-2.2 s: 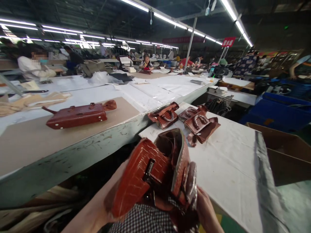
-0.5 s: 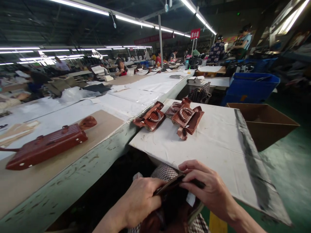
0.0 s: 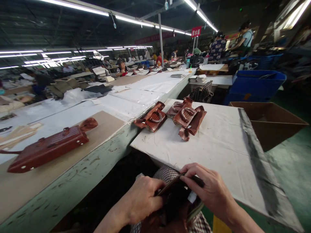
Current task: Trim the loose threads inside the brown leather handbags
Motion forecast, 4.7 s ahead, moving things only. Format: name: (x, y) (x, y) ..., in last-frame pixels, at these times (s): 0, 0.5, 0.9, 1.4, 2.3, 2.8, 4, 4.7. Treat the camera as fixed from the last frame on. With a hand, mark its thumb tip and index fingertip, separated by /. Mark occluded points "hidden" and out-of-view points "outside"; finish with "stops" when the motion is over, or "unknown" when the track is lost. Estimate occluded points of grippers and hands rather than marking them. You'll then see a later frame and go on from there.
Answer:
brown crocodile-pattern leather handbag: (174, 208) (167, 217) (172, 218) (179, 216) (179, 201) (182, 204) (189, 224) (183, 222)
left hand: (168, 196)/(163, 209) (160, 205)/(159, 195) (156, 200)/(158, 201) (176, 189)/(174, 198) (175, 176)/(173, 187) (183, 182)/(184, 180) (170, 180)/(170, 189) (167, 187)/(170, 198)
right hand: (184, 177)/(186, 182) (183, 176)/(186, 182) (184, 177)/(187, 183) (182, 185)/(186, 191) (187, 181)/(186, 184) (188, 179)/(196, 184) outside (187, 192)/(190, 193)

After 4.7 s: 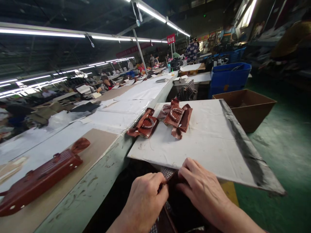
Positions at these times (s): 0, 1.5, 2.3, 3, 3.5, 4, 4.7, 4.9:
brown crocodile-pattern leather handbag: (179, 210) (188, 202) (184, 202) (178, 202) (178, 205) (179, 209) stops
left hand: (161, 183)/(165, 193) (173, 171)/(174, 177) (172, 170)/(171, 176) (169, 174)/(175, 173) (168, 175)/(173, 175) (173, 186)/(174, 185) (175, 179)/(174, 181) (174, 178)/(175, 181)
right hand: (181, 184)/(182, 184) (191, 184)/(188, 178) (187, 184)/(183, 183) (191, 204)/(192, 207) (190, 193)/(188, 189) (187, 192)/(187, 197) (187, 194)/(180, 187) (187, 194)/(180, 189)

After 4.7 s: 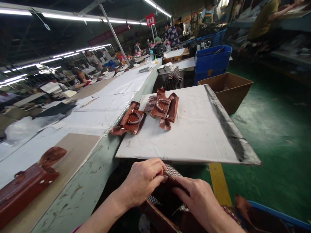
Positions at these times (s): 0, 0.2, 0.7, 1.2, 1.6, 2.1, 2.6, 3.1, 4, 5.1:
brown crocodile-pattern leather handbag: (170, 208) (170, 209) (170, 212) (170, 214) (166, 213) (167, 214) (168, 212) (170, 209) (166, 211) (165, 198)
left hand: (162, 178)/(161, 181) (161, 177)/(162, 181) (160, 179)/(160, 183) (157, 185)/(157, 192) (147, 183)/(154, 190) (148, 184)/(154, 187) (153, 182)/(153, 190) (154, 176)/(154, 184) (151, 190)/(148, 173) (151, 177)/(150, 176)
right hand: (177, 189)/(169, 183) (177, 188)/(169, 185) (178, 192)/(169, 191) (164, 188)/(163, 193) (163, 186)/(160, 189) (166, 186)/(162, 186) (166, 184)/(158, 181) (166, 182)/(162, 190) unknown

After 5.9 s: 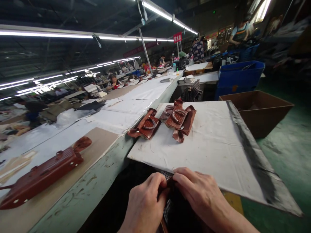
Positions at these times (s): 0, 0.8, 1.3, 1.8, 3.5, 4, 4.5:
brown crocodile-pattern leather handbag: (179, 214) (178, 215) (178, 216) (177, 215) hidden hidden (181, 199)
right hand: (181, 182)/(173, 182) (177, 181)/(173, 188) (182, 185)/(179, 194) (181, 183)/(178, 188) unknown

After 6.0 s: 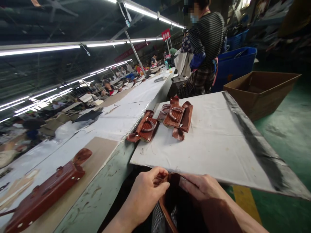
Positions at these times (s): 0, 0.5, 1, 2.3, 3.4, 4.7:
brown crocodile-pattern leather handbag: (190, 212) (189, 210) (193, 211) (191, 198) (193, 205) (180, 211)
left hand: (168, 185)/(172, 182) (170, 181)/(173, 184) (172, 183)/(175, 180) (166, 181)/(164, 177) (170, 176)/(173, 180) (161, 181)/(166, 184)
right hand: (180, 180)/(176, 186) (182, 181)/(179, 183) (178, 179)/(170, 178) (176, 173)/(173, 176) (176, 175)/(171, 175) (173, 177)/(166, 177)

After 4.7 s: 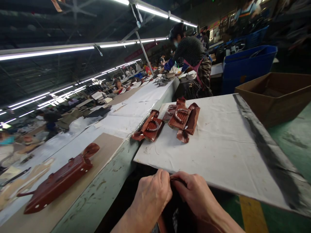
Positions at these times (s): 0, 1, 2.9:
brown crocodile-pattern leather handbag: (179, 215) (181, 213) (173, 190)
left hand: (162, 182)/(167, 186) (168, 180)/(172, 184) unknown

